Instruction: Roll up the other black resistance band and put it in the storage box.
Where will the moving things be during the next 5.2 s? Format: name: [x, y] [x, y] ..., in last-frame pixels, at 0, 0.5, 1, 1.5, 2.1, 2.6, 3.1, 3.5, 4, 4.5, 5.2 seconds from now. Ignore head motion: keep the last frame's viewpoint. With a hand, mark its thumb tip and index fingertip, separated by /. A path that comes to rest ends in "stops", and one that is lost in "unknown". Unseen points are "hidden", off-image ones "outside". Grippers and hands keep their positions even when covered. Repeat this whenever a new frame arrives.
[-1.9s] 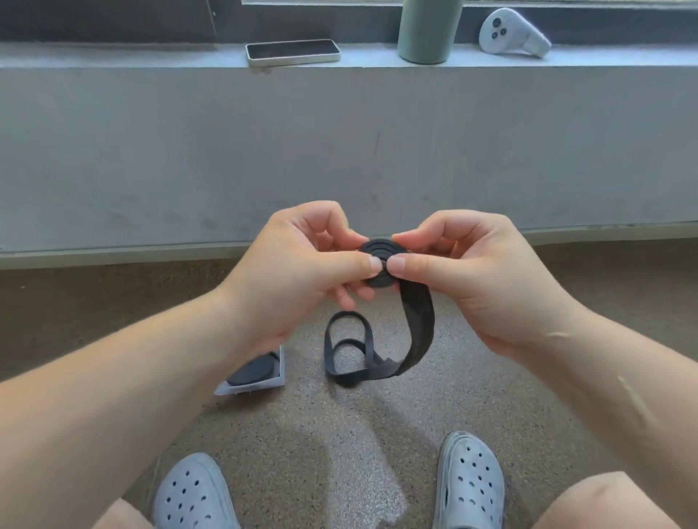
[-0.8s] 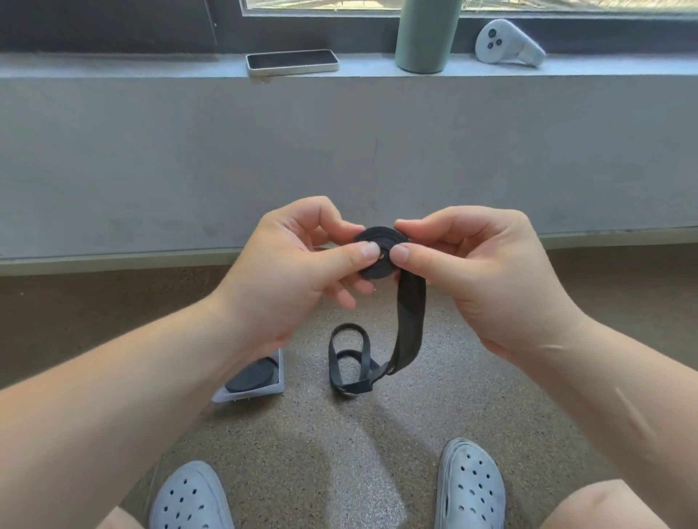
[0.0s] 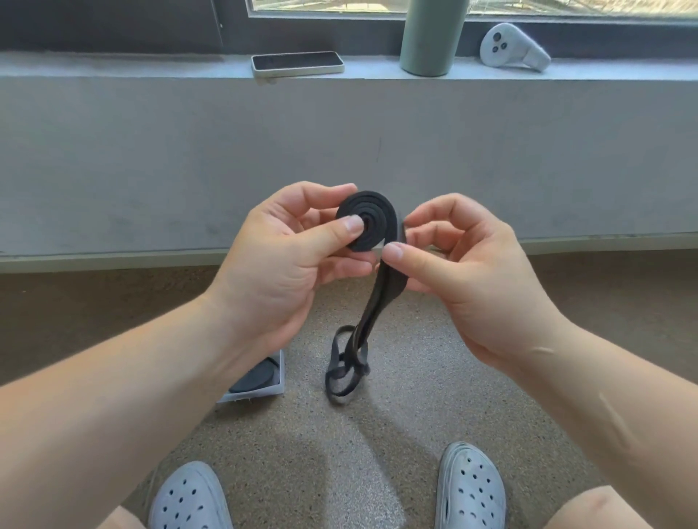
black resistance band: [368, 221] [363, 235] [378, 275] [370, 254] [377, 270] [368, 234] [374, 271] [368, 243] [365, 221] [374, 241] [372, 255]
left hand: [361, 225]/[358, 196] [358, 234]/[349, 217] [368, 281]/[384, 246] [360, 251]/[365, 226] [369, 267]/[378, 240] [356, 236]/[359, 209] [359, 275]/[380, 239] [362, 254]/[364, 217] [362, 228]/[353, 193] [374, 249]/[356, 226] [370, 263]/[367, 227]
right hand: [385, 253]/[406, 229] [376, 256]/[384, 229] [392, 277]/[385, 255] [384, 262]/[392, 243] [389, 266]/[389, 248] [386, 247]/[400, 226] [396, 262]/[394, 249] [382, 254]/[394, 211] [399, 238]/[397, 216] [393, 252]/[394, 221] [384, 263]/[399, 218]

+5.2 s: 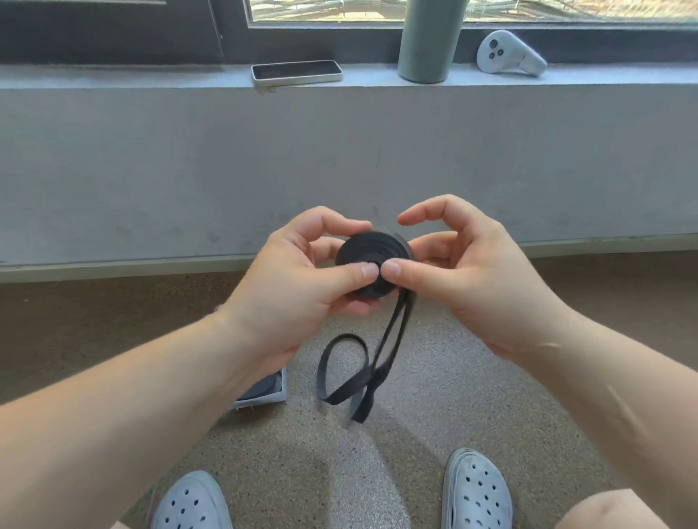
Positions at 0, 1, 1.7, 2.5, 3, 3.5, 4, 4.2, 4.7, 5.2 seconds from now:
black resistance band: [374, 262] [366, 262] [357, 248] [372, 254] [371, 284] [353, 262] [349, 256] [354, 256] [371, 276] [354, 254]
left hand: [372, 269]/[369, 234] [363, 267]/[349, 239] [357, 252]/[346, 223] [361, 253]/[347, 244] [367, 292]/[390, 250] [355, 268]/[362, 225] [349, 257]/[351, 221] [351, 256]/[345, 226] [357, 272]/[362, 236] [351, 252]/[349, 218]
right hand: [386, 270]/[400, 225] [387, 267]/[380, 208] [405, 263]/[414, 256] [393, 258]/[407, 250] [388, 274]/[393, 262] [401, 284]/[387, 250] [385, 281]/[384, 257] [369, 279]/[381, 250] [394, 279]/[382, 248] [378, 287]/[388, 236]

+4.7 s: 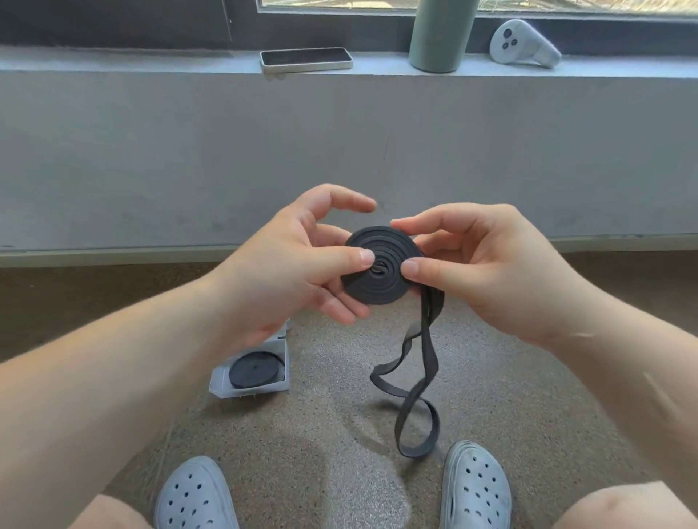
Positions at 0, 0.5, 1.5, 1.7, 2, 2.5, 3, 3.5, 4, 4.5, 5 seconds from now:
black resistance band: [382, 264] [364, 241] [348, 214] [354, 217] [362, 214] [347, 215] [363, 228] [377, 249] [374, 251] [370, 234] [382, 240]
left hand: [368, 259]/[373, 222] [362, 239]/[361, 204] [344, 211]/[335, 175] [348, 217]/[342, 179] [355, 214]/[348, 175] [343, 213]/[335, 178] [358, 225]/[344, 199] [368, 234]/[337, 232] [372, 251]/[380, 208] [362, 231]/[363, 193] [380, 246]/[352, 222]
right hand: [405, 267]/[394, 235] [388, 275]/[399, 223] [395, 266]/[377, 232] [394, 259]/[364, 239] [385, 256]/[398, 197] [410, 239]/[392, 207] [390, 250]/[395, 211] [410, 242]/[405, 206] [408, 241]/[402, 216] [397, 246]/[405, 225] [411, 249]/[403, 200]

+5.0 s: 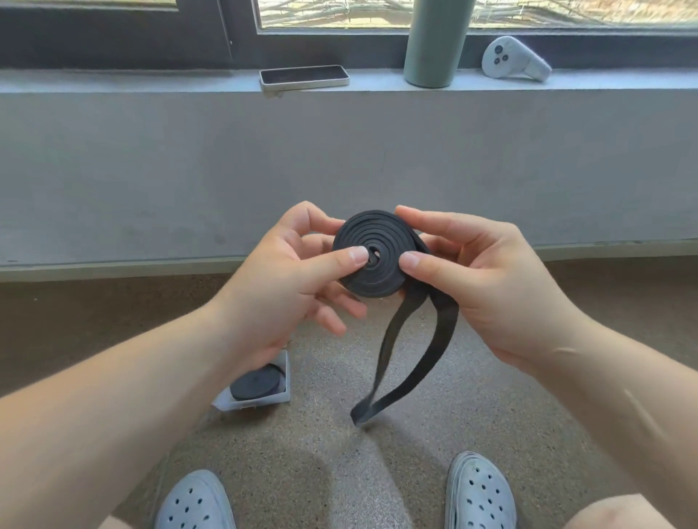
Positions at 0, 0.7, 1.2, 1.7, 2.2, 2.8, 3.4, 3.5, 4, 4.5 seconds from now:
black resistance band: [376, 253] [359, 254] [348, 246] [358, 250] [375, 261] [364, 246] [370, 251] [379, 250] [375, 268] [351, 232]
left hand: [374, 259]/[347, 236] [364, 257]/[362, 212] [355, 245]/[348, 202] [363, 248]/[347, 216] [372, 290]/[381, 212] [363, 266]/[360, 209] [367, 271]/[351, 224] [376, 269]/[358, 225] [372, 280]/[380, 224] [350, 241]/[337, 194]
right hand: [405, 261]/[396, 214] [397, 275]/[397, 236] [400, 257]/[405, 251] [392, 259]/[397, 246] [416, 253]/[405, 232] [410, 248]/[414, 243] [404, 255]/[409, 235] [412, 249]/[416, 225] [408, 257]/[406, 231] [399, 251]/[394, 215]

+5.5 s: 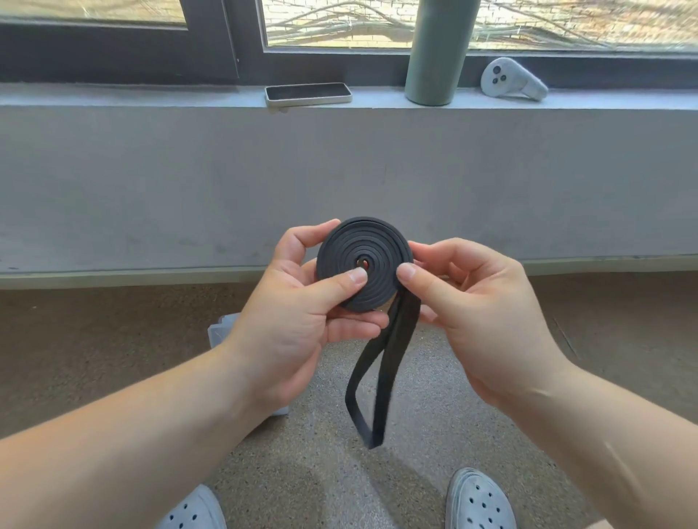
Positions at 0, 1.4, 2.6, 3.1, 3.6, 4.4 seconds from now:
black resistance band: [364, 263] [381, 294] [378, 282] [381, 330] [360, 313] [352, 310]
left hand: [367, 275]/[349, 230] [378, 283]/[394, 245] [381, 281]/[370, 249] [377, 336]/[397, 285] [357, 318]/[360, 271] [354, 312]/[347, 274]
right hand: [403, 271]/[406, 258] [405, 275]/[403, 255] [409, 274]/[414, 259] [401, 306]/[402, 292] [397, 316]/[386, 278] [393, 305]/[377, 278]

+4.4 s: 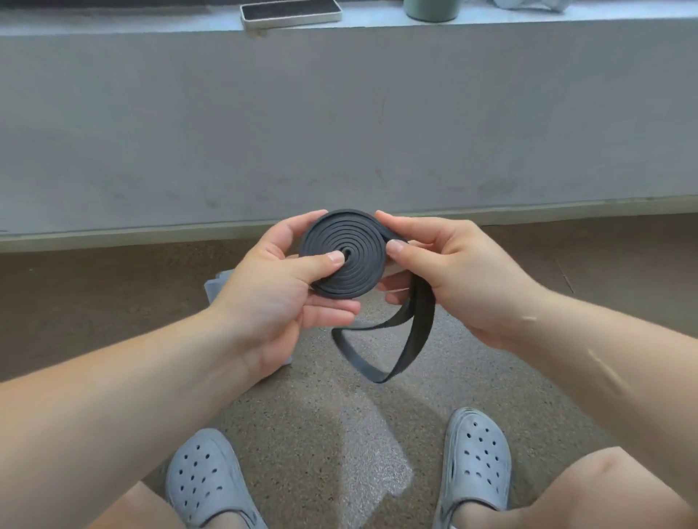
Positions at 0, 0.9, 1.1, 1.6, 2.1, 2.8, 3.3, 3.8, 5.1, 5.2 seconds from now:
black resistance band: [346, 253] [380, 264] [378, 271] [373, 269] [356, 240] [368, 259] [373, 283] [388, 276] [359, 221] [362, 225]
left hand: [346, 254]/[338, 214] [348, 254]/[348, 242] [353, 261]/[366, 222] [368, 274]/[379, 220] [348, 245]/[350, 193] [350, 250]/[343, 222] [373, 272]/[375, 259] [375, 264]/[394, 217] [339, 224]/[336, 177] [345, 231]/[343, 188]
right hand: [390, 246]/[372, 218] [414, 248]/[393, 203] [405, 250]/[395, 227] [400, 263]/[405, 235] [405, 248]/[408, 231] [401, 248]/[400, 226] [397, 257]/[395, 236] [404, 244]/[405, 232] [405, 216]/[398, 184] [409, 215]/[403, 183]

